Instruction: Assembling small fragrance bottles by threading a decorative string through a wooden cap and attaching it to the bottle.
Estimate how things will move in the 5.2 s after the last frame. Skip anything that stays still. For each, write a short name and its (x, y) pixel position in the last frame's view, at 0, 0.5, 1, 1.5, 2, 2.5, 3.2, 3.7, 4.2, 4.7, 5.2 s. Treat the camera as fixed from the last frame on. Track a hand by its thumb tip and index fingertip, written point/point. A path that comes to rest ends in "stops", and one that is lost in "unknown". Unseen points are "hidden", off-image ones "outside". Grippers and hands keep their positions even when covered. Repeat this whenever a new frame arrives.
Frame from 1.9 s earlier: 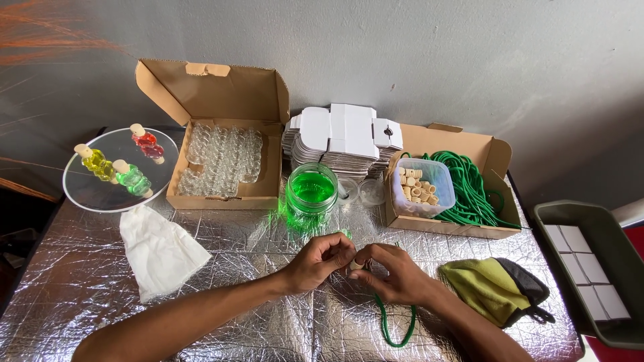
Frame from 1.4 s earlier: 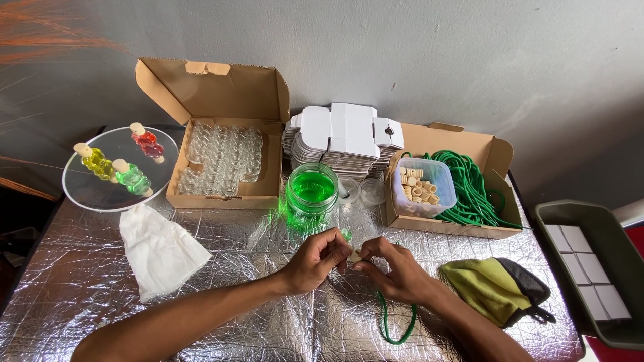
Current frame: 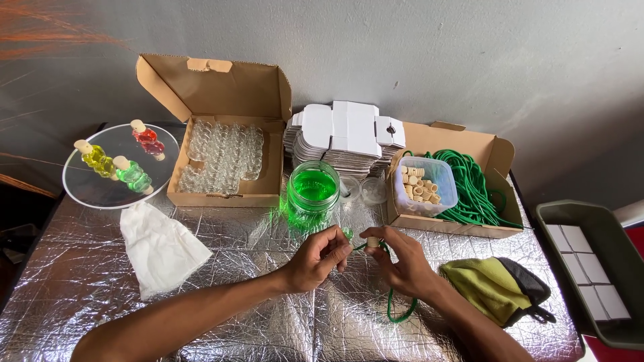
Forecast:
wooden bottle cap: (372, 242) (398, 223) (356, 251) (358, 250) (395, 213) (357, 242) (356, 244) (365, 234) (385, 223) (407, 207) (446, 233)
green string: (399, 318) (390, 262) (378, 286) (378, 285) (372, 222) (347, 237) (344, 240) (349, 235) (369, 255) (384, 256) (398, 258)
left hand: (350, 250)/(346, 256) (349, 247)/(348, 256) (353, 252)/(353, 255) (355, 253)/(353, 256) (352, 248)/(354, 252) (355, 250)/(357, 252) (350, 248)/(351, 262) (349, 260)/(358, 267) (363, 292)/(375, 296) (360, 303)/(362, 315) (360, 277)/(354, 291)
right hand: (370, 249)/(364, 237) (395, 227)/(387, 218) (360, 261)/(351, 238) (358, 261)/(353, 243) (399, 221)/(392, 207) (367, 252)/(366, 248) (363, 257)/(365, 254) (373, 259)/(362, 252) (378, 261)/(371, 238) (423, 219)/(417, 217) (457, 209)/(456, 229)

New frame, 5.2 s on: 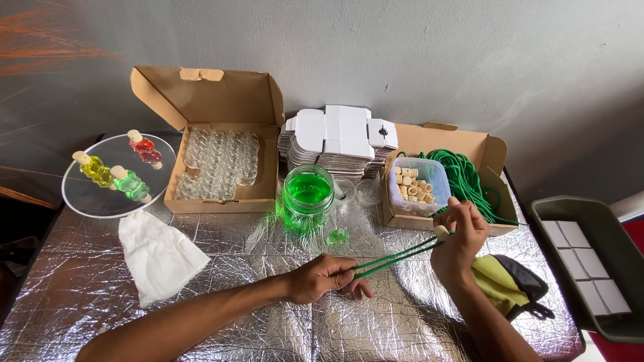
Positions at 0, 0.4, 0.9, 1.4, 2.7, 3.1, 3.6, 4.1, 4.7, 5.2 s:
wooden bottle cap: (441, 232) (423, 234) (397, 237) stops
green string: (393, 258) (366, 262) (356, 253) (357, 248) (356, 249) (352, 250) (361, 254) (360, 257) stops
left hand: (356, 278)/(350, 292) (356, 283)/(358, 291) (353, 263)/(361, 266) (351, 261)/(351, 269) (351, 260)/(347, 266) (350, 257)/(351, 263) (350, 256)/(349, 262) (352, 262)/(352, 268) stops
right hand: (450, 208)/(449, 228) (359, 267)/(352, 256) (363, 257)/(350, 244) (367, 251)/(366, 257) (365, 255)/(365, 259) (360, 256)/(358, 256) (371, 254)/(372, 260) (359, 261)/(353, 254) stops

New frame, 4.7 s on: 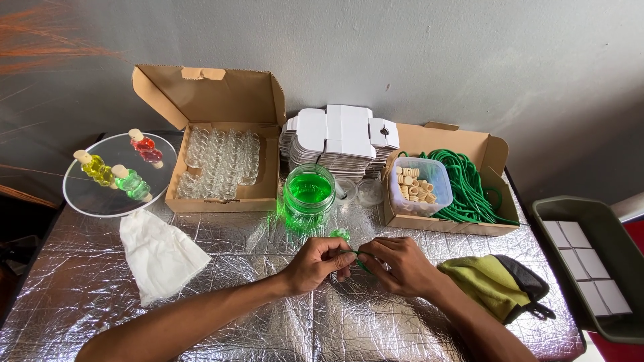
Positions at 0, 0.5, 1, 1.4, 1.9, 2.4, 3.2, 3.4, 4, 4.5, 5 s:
green string: (360, 259) (361, 262) (361, 263) (359, 264) (359, 266) (359, 268) (361, 276) (361, 277) (364, 273) (367, 263) (368, 263)

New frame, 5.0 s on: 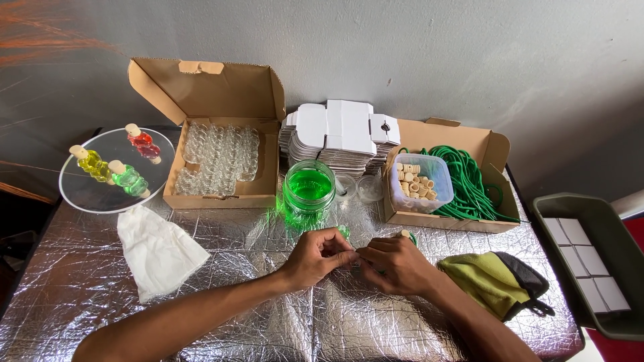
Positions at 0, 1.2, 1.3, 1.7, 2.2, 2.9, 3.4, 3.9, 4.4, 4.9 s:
green string: (367, 260) (360, 256) (359, 253) (363, 256) (359, 255) (358, 252) (354, 252) (362, 262) (361, 265) (358, 260)
left hand: (356, 256)/(351, 254) (350, 254)/(353, 248) (346, 247)/(352, 245) (351, 259)/(356, 244) (352, 261)/(354, 248) (354, 256)/(351, 246) (353, 259)/(352, 249) (351, 253)/(350, 246) stops
right hand: (359, 265)/(361, 267) (358, 263)/(353, 256) (360, 257)/(353, 249) (367, 250)/(358, 245) (368, 254)/(358, 252) (360, 256)/(355, 252) (361, 258)/(363, 258) (361, 254)/(355, 255) (363, 255)/(358, 257) (355, 265)/(359, 260)

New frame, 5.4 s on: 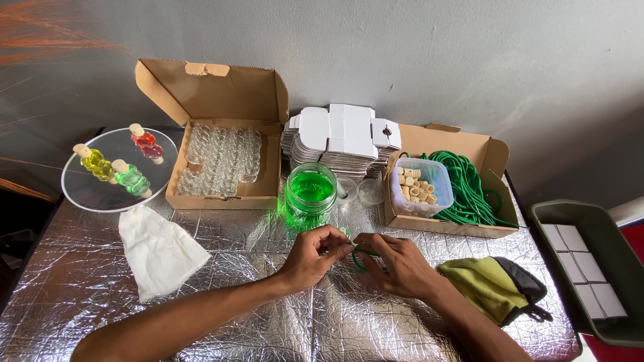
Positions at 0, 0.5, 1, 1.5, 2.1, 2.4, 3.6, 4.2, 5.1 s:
green string: (358, 260) (359, 266) (362, 267) (362, 268) (375, 263) (373, 261) (385, 261) (402, 244) (390, 261)
left hand: (352, 252)/(350, 248) (353, 255)/(352, 250) (354, 258)/(358, 247) (350, 255)/(350, 252) (353, 258)/(354, 257) (354, 260)/(354, 254) (355, 260)/(353, 253) (354, 263)/(351, 262) (352, 256)/(349, 264)
right hand: (358, 259)/(357, 242) (356, 264)/(353, 257) (355, 268)/(348, 259) (368, 252)/(364, 249) (377, 242)/(374, 226) (351, 272)/(356, 247) (370, 257)/(367, 254) (360, 267)/(362, 266) (427, 201)/(422, 200)

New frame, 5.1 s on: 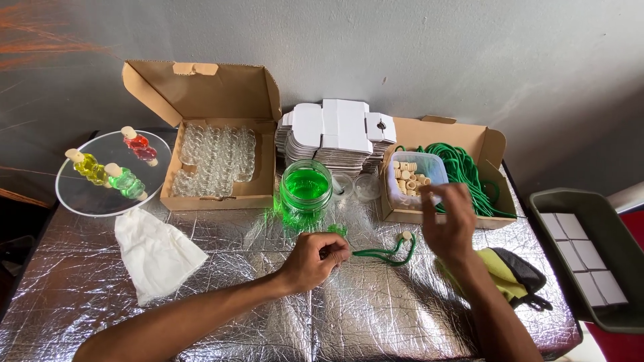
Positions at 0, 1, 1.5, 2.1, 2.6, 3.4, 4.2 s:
right hand: (423, 195)/(419, 194) (409, 184)/(415, 200) (412, 187)/(417, 206) (438, 177)/(424, 185) (410, 190)/(418, 213) (409, 184)/(422, 215) (405, 183)/(415, 212)

